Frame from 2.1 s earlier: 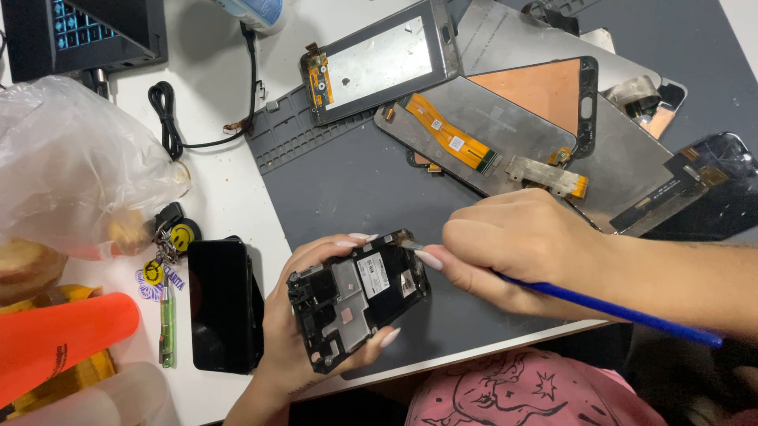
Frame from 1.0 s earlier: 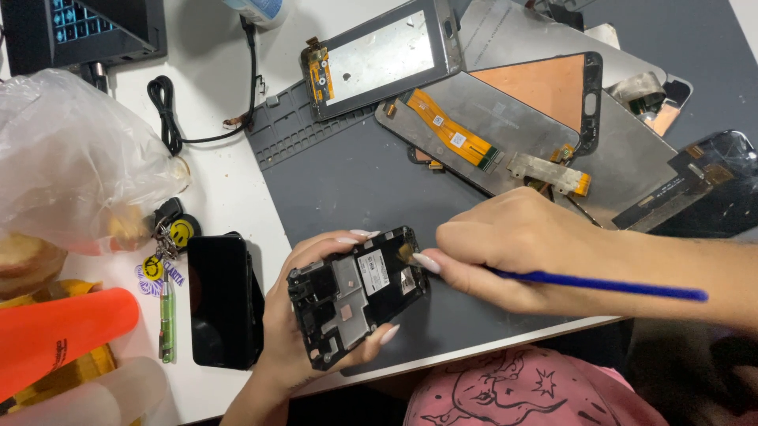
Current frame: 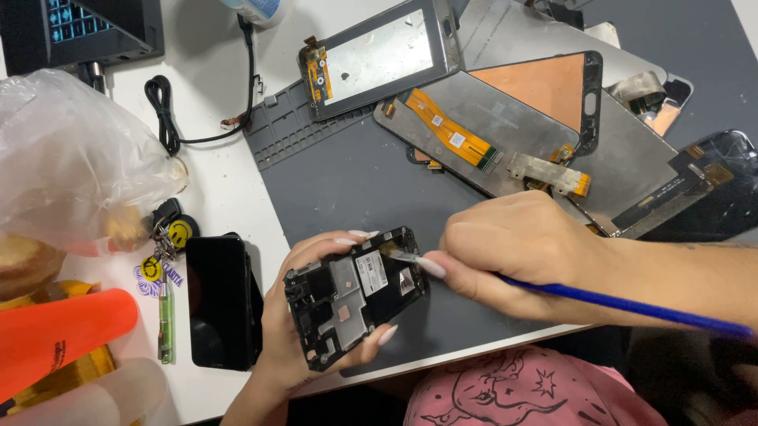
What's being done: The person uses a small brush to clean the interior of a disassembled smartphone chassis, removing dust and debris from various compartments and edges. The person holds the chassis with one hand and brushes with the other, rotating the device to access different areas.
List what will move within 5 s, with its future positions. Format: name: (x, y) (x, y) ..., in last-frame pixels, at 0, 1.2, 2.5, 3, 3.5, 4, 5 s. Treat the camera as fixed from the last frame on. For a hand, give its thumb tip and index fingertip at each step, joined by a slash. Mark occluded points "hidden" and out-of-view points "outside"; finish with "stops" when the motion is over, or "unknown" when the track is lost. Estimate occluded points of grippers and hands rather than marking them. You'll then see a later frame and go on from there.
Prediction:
small blue-handled brush: (566, 292) (560, 290) (562, 270) (559, 267) (549, 270) (539, 275) (510, 307)
left hand: (392, 326)/(343, 247) (393, 327)/(346, 248) (389, 325)/(348, 247) (386, 325)/(349, 245) (386, 326)/(349, 245) (380, 325)/(346, 245) (377, 331)/(347, 247)
right hand: (434, 263)/(485, 272) (432, 245)/(488, 256) (428, 271)/(488, 274) (430, 269)/(444, 282) (432, 270)/(452, 278) (431, 309)/(438, 296) (427, 330)/(455, 322)

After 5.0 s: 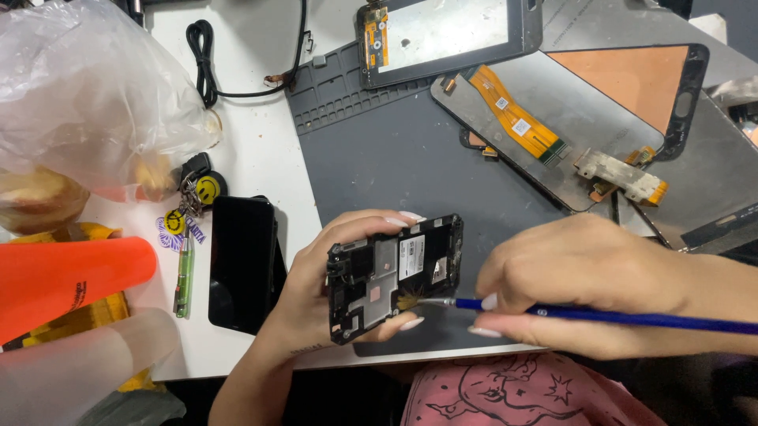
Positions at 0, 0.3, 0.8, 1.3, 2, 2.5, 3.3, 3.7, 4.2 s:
small blue-handled brush: (586, 315) (586, 320) (584, 306) (598, 300) (609, 305) (662, 322) (625, 330) (625, 328) (620, 348)
right hand: (487, 326)/(515, 322) (486, 330)/(515, 324) (486, 305)/(514, 301) (504, 291)/(516, 287) (511, 298)/(522, 288) (515, 308)/(514, 309) (490, 331)/(501, 324) (498, 320)/(521, 312) (491, 330)/(508, 318)

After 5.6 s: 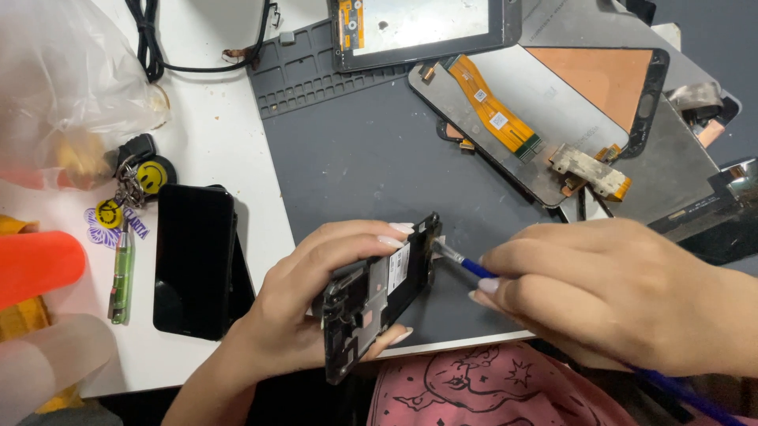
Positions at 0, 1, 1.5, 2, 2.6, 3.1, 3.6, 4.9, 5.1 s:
black smartphone chassis: (379, 293) (367, 284) (369, 285) (368, 283) (374, 298) (388, 321) (376, 304) (372, 273) (374, 272)
small blue-handled brush: (586, 335) (577, 331) (588, 329) (590, 331) (586, 337) (567, 363) (555, 350) (613, 329) (614, 331)
left hand: (409, 333)/(388, 247) (394, 318)/(375, 229) (398, 319)/(377, 229) (397, 319)/(376, 229) (401, 337)/(386, 250) (400, 352)/(403, 289) (399, 345)/(383, 262) (399, 310)/(377, 221) (401, 310)/(378, 222)
right hand: (496, 308)/(509, 295) (470, 327)/(495, 322) (468, 321)/(488, 313) (472, 313)/(494, 309) (490, 324)/(514, 324) (486, 347)/(510, 342) (481, 327)/(507, 323) (485, 314)/(538, 305) (487, 321)/(535, 310)

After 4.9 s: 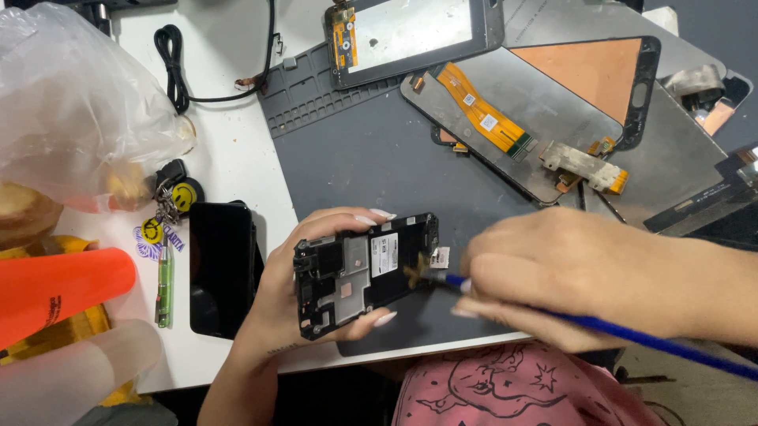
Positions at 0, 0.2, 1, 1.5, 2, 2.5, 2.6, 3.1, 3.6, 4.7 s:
black smartphone chassis: (365, 275) (366, 274) (369, 270) (370, 274) (346, 297) (348, 284) (350, 279) (352, 264) (354, 263) (358, 246)
small blue-handled brush: (586, 322) (587, 324) (614, 322) (598, 286) (566, 288) (585, 273) (559, 288) (575, 300) (585, 293) (601, 241)
left hand: (393, 309)/(367, 227) (394, 309)/(367, 227) (395, 310)/(369, 222) (395, 312)/(367, 225) (368, 354)/(348, 253) (366, 333)/(359, 242) (363, 330)/(359, 239) (364, 310)/(353, 222) (367, 306)/(352, 221) (368, 288)/(351, 203)
right hand: (462, 310)/(516, 300) (464, 316)/(514, 305) (481, 304)/(532, 299) (485, 227)/(544, 235) (463, 281)/(499, 277) (472, 287)/(505, 283) (460, 303)/(480, 294) (463, 302)/(497, 296) (468, 297)/(508, 294) (475, 223)/(515, 227)

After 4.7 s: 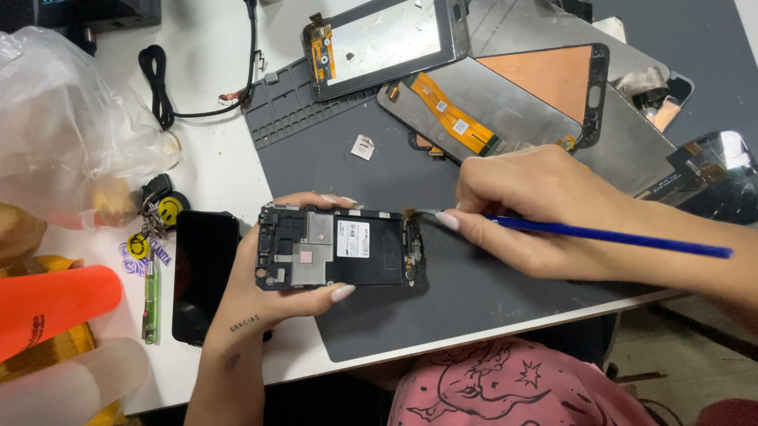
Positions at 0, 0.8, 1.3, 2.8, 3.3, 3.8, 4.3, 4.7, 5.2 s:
black smartphone chassis: (338, 248) (338, 248) (336, 249) (340, 257) (340, 262) (343, 268) (340, 270) (326, 258) (298, 262)
small blue-handled brush: (566, 231) (574, 269) (570, 282) (567, 260) (562, 264) (555, 266) (550, 277) (583, 233) (564, 350)
left hand: (349, 290)/(329, 208) (349, 291)/(328, 208) (347, 289)/(329, 208) (351, 298)/(331, 215) (357, 299)/(334, 220) (357, 306)/(336, 229) (355, 306)/(336, 230) (340, 302)/(321, 217) (302, 294)/(305, 215)
right hand: (449, 221)/(487, 223) (447, 300)/(493, 294) (448, 279)/(497, 281) (443, 250)/(479, 246) (440, 255)/(483, 244) (438, 255)/(479, 250) (438, 266)/(478, 260) (458, 219)/(489, 233) (461, 360)/(474, 341)

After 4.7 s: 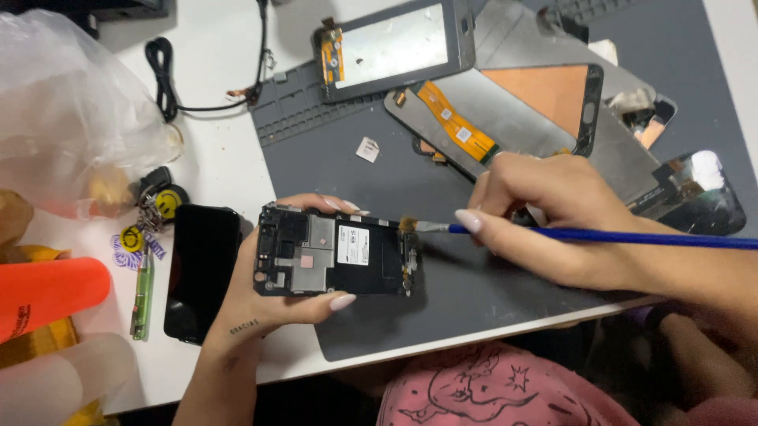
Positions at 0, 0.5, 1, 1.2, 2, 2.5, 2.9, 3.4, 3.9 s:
black smartphone chassis: (335, 252) (309, 255) (314, 260) (316, 263) (325, 252) (334, 254) (333, 250) (340, 256) (345, 272)
small blue-handled brush: (583, 235) (567, 341) (547, 375) (533, 365) (526, 381) (523, 375) (521, 373) (540, 331) (564, 350)
left hand: (348, 296)/(332, 212) (313, 286)/(316, 210) (275, 257)/(341, 183) (279, 261)/(351, 188) (288, 228)/(361, 218) (301, 231)/(372, 229) (292, 226)/(377, 231) (295, 229)/(381, 228) (301, 245)/(392, 234)
right hand: (466, 219)/(494, 234) (468, 351)/(480, 334) (448, 378)/(434, 359) (446, 380)/(436, 365) (414, 358)/(429, 346) (403, 349)/(433, 339) (417, 361)/(448, 348) (424, 295)/(454, 293) (432, 326)/(473, 318)

